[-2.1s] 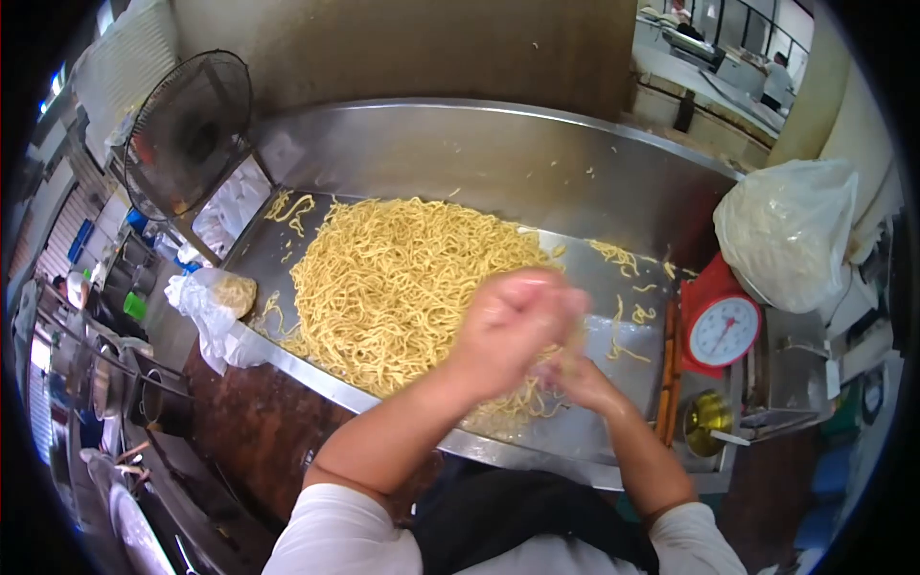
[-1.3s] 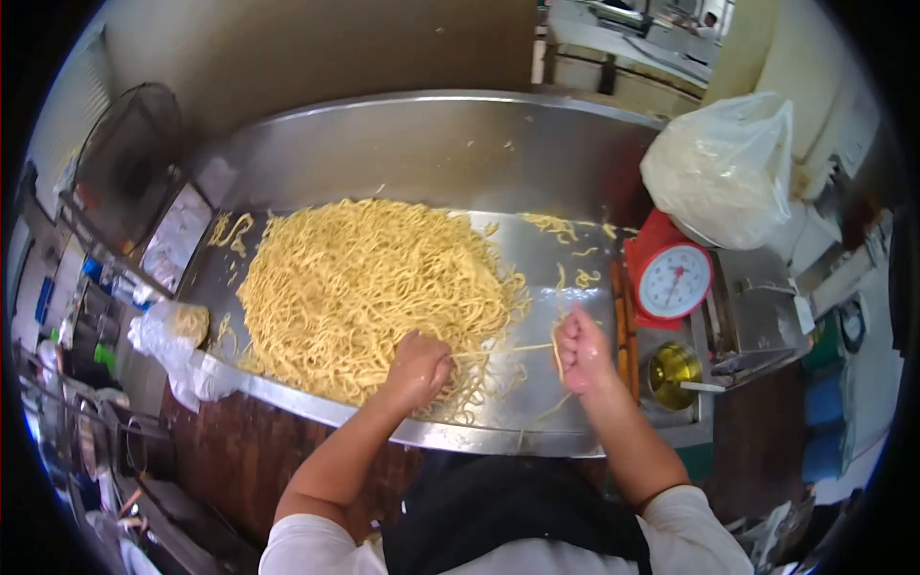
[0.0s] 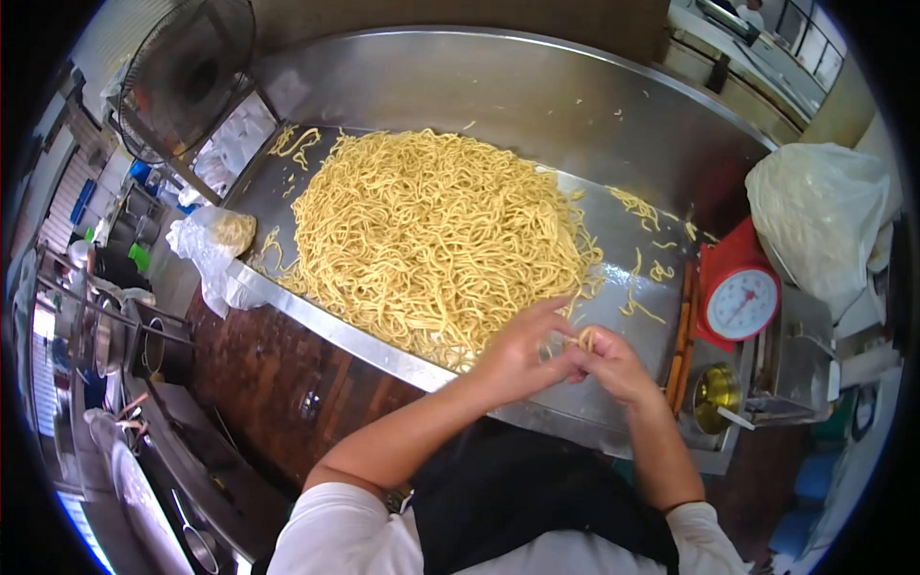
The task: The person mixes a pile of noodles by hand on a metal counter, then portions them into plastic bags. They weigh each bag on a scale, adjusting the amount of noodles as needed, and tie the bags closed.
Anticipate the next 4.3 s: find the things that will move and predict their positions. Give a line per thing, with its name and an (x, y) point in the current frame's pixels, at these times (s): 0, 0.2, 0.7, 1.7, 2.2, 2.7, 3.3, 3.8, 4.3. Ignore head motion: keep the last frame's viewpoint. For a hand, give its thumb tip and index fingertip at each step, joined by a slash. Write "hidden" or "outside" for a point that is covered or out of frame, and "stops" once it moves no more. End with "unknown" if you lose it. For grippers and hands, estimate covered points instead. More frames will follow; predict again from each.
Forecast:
white plastic bag of noodles: (816, 223) (816, 223) (816, 223) (803, 221) (817, 229) (812, 223) (807, 220) (826, 204) (744, 280)
small bunch of yellow noodles: (584, 339) (604, 347) (741, 306) (869, 168) hidden hidden hidden hidden hidden
left hand: (564, 345)/(561, 330) (449, 316)/(440, 317) (553, 296)/(546, 289) (825, 113)/(822, 116) (873, 213)/(875, 185) (694, 331)/(696, 289) (505, 389)/(500, 359) (469, 411)/(465, 379) (553, 386)/(542, 315)
right hand: (574, 349)/(574, 348) (602, 336)/(605, 341) (770, 278)/(754, 287) unknown

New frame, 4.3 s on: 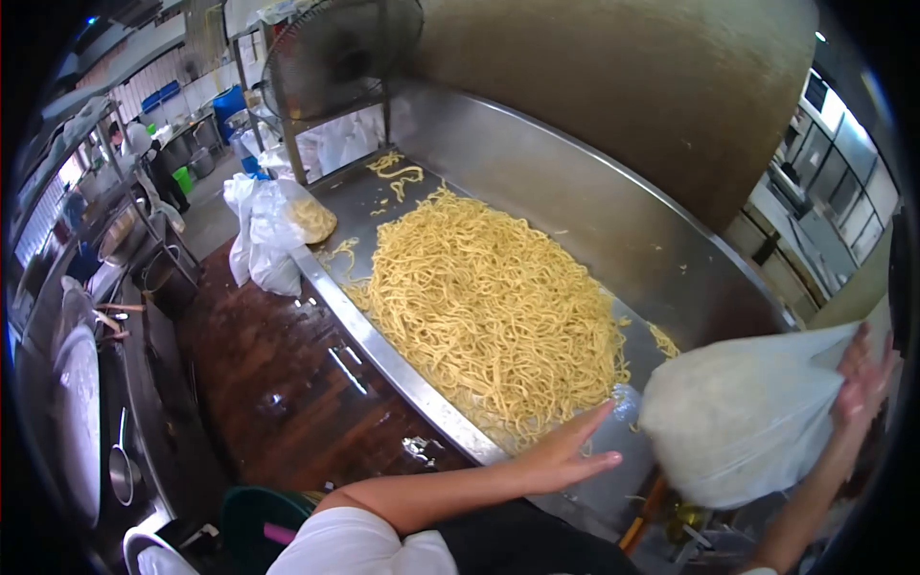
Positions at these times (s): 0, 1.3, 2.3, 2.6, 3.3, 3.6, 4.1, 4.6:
white plastic bag of noodles: (740, 417) (572, 433) (582, 431) (584, 437) (615, 445) (609, 449) (605, 447) (614, 453)
left hand: (608, 453)/(606, 404) (625, 444)/(626, 434) (618, 467)/(621, 453) (593, 481)/(593, 473) (627, 428)/(643, 399) (633, 454)/(650, 438) (623, 459)/(651, 434) (587, 434)/(600, 429)
right hand: (882, 332)/(868, 318) (641, 438)/(641, 425) (629, 457)/(625, 458) (663, 400)/(648, 422) (616, 493)/(618, 498) (651, 450)/(656, 441) (638, 444)/(640, 443) (643, 435)/(634, 445)

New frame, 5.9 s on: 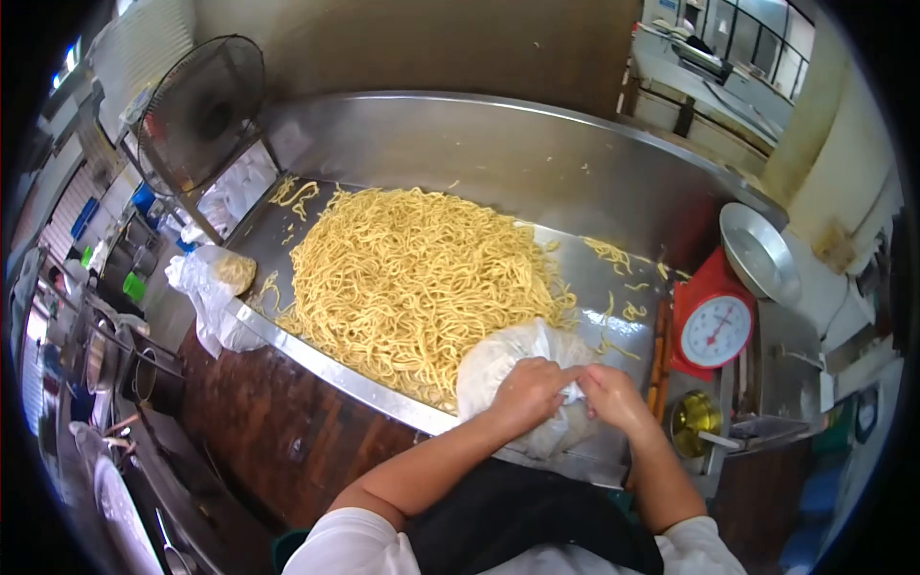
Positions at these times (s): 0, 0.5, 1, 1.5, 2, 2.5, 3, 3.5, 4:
left hand: (560, 392)/(574, 373) (524, 385)/(531, 380) (560, 383)/(567, 353) (555, 393)/(571, 375) (523, 378)/(535, 365) (561, 370)/(561, 364) (556, 392)/(572, 367) (549, 397)/(544, 389) (556, 397)/(552, 402)
right hand: (580, 376)/(574, 380) (577, 394)/(585, 400) (570, 394)/(568, 378) (574, 378)/(565, 383) (569, 369)/(570, 374) (575, 386)/(573, 372) (570, 379)/(567, 374) (563, 397)/(562, 399) (562, 377)/(565, 384)

